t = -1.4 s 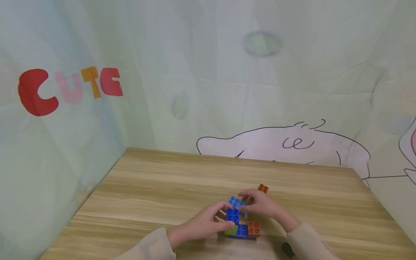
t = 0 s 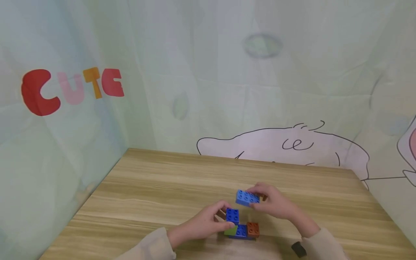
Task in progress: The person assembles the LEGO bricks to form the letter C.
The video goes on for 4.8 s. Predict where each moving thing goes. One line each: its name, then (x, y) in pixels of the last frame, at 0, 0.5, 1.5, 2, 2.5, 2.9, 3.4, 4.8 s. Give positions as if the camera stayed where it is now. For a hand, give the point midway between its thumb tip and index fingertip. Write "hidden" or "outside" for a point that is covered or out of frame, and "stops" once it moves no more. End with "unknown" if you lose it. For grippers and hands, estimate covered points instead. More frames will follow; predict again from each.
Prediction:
light blue 2x4 brick: (248, 198) (246, 211) stops
left hand: (226, 216) (227, 215) (230, 211) (230, 210) (231, 211) (232, 208) (231, 209) (240, 208)
right hand: (238, 198) (237, 209) (236, 212) (236, 213) (237, 212) (235, 210) (235, 210) (254, 176)

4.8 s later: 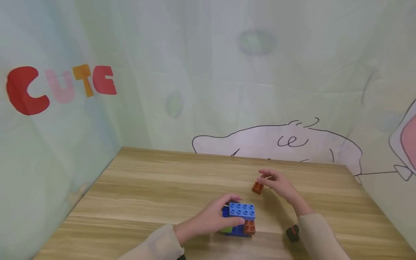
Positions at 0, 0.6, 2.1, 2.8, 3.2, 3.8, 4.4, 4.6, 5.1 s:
small orange brick: (257, 188) (257, 188) (257, 195) (259, 213) stops
left hand: (236, 206) (240, 206) (241, 209) stops
right hand: (250, 174) (247, 182) (245, 195) (244, 215) stops

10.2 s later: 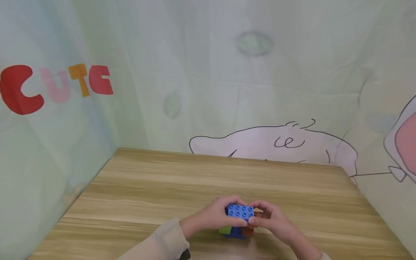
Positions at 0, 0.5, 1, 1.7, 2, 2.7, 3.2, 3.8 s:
light blue 2x4 brick: (240, 212) (241, 212) (241, 212) (240, 213) (238, 212) (231, 195) (231, 188) (232, 184)
small orange brick: (256, 214) (256, 216) (256, 217) (256, 217) (253, 216) (244, 202) (242, 196) (242, 192)
green, blue and orange brick assembly: (234, 230) (234, 229) (234, 229) (234, 229) (233, 228) (228, 220) (226, 216) (227, 211)
left hand: (238, 212) (224, 210) (219, 214) (218, 216) (216, 216) (210, 200) (210, 194) (212, 189)
right hand: (240, 211) (241, 214) (241, 222) (240, 227) (240, 226) (237, 217) (236, 212) (235, 211)

